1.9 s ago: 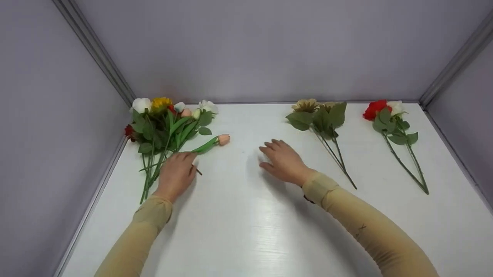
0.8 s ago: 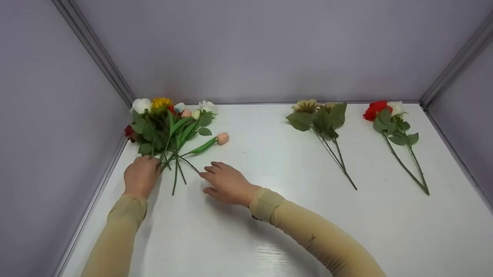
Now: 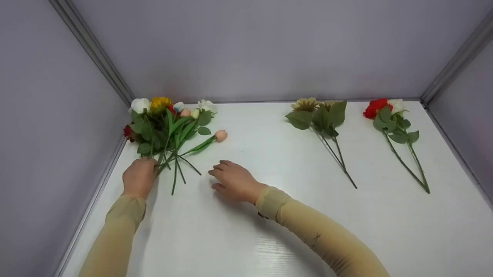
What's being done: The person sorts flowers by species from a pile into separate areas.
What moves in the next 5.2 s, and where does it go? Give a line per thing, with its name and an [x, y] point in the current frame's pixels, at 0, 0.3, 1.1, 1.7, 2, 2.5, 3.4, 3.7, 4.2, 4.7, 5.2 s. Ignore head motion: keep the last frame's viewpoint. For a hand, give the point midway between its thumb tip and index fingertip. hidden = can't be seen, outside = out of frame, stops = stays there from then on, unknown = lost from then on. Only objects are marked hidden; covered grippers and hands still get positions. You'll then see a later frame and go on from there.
peach tulip: [190, 151] [190, 150] [258, 130] [267, 136] [269, 136] [266, 138] [262, 142] [257, 143] stops
left hand: [158, 167] [160, 165] [247, 165] [265, 171] [267, 173] [267, 177] [234, 181] [229, 183] [224, 183] [196, 171] [154, 163]
right hand: [212, 178] [218, 174] [265, 136] [268, 139] [268, 141] [266, 143] [264, 141] [262, 144] [261, 142] [242, 139] [198, 172]

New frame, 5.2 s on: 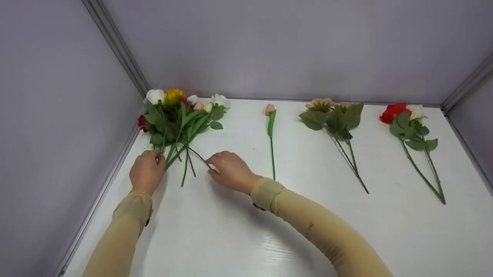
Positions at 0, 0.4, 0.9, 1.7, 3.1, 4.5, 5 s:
large white rose: [164, 131] [164, 131] [163, 130] [170, 122] [298, 132] [344, 133] [429, 136]
left hand: [166, 154] [162, 156] [163, 159] [172, 143] [291, 164] [326, 180] [367, 219]
right hand: [209, 166] [194, 191] unknown

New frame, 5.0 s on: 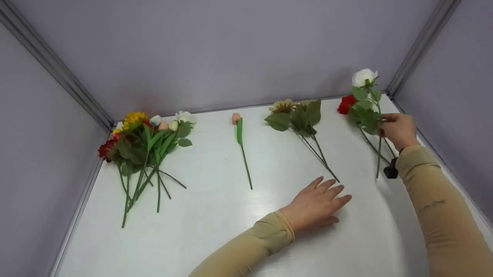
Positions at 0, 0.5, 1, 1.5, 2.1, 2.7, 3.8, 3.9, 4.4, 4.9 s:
large white rose: [377, 121] [378, 127] [376, 129] stops
right hand: [376, 118] [385, 130] [385, 135] [385, 131] [374, 116] [296, 133] [182, 198] [182, 200] [187, 199] [192, 196]

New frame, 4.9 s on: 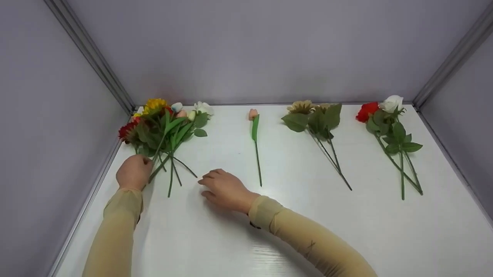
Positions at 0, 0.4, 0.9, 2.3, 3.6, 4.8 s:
white and blue tulip: [165, 136] [177, 132] [238, 129] [263, 140] [262, 141] [264, 145]
left hand: [153, 165] [168, 157] [232, 160] [201, 161] [156, 162] [171, 158]
right hand: [203, 186] [222, 171] [258, 142] [262, 140] [251, 138] [196, 188]

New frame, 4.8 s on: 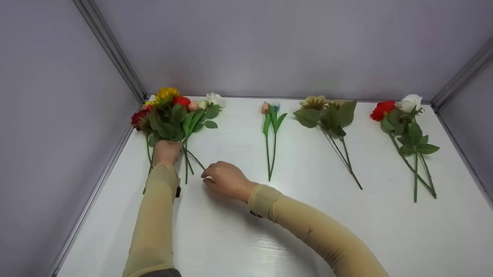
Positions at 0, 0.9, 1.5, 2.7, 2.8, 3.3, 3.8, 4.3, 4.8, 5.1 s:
dark red sunflower: [164, 135] [179, 123] [269, 137] [292, 137] [293, 136] [318, 127] [333, 132] stops
left hand: [181, 147] [188, 133] [270, 152] [290, 173] [291, 172] [305, 175] [317, 192] unknown
right hand: [205, 178] [241, 150] [273, 136] [291, 138] [291, 140] [315, 134] [332, 138] [332, 142] [342, 128] [324, 128]

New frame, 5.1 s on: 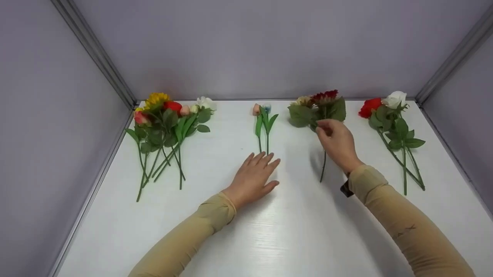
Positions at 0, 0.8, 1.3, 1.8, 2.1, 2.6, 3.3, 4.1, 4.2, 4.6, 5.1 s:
yellow sunflower: [161, 132] [161, 132] [161, 132] [162, 135] [161, 132] [165, 131] [266, 128] [292, 127] [294, 126] [311, 121] [348, 118]
left hand: [276, 168] [171, 147] [174, 151] [170, 149] [170, 146] [178, 144] [265, 147] [285, 171] [287, 173] [302, 172] [324, 191]
right hand: [315, 127] [235, 163] [208, 178] [213, 177] [219, 174] [239, 159] [268, 131] [286, 128] [288, 127] [306, 125] [345, 119]

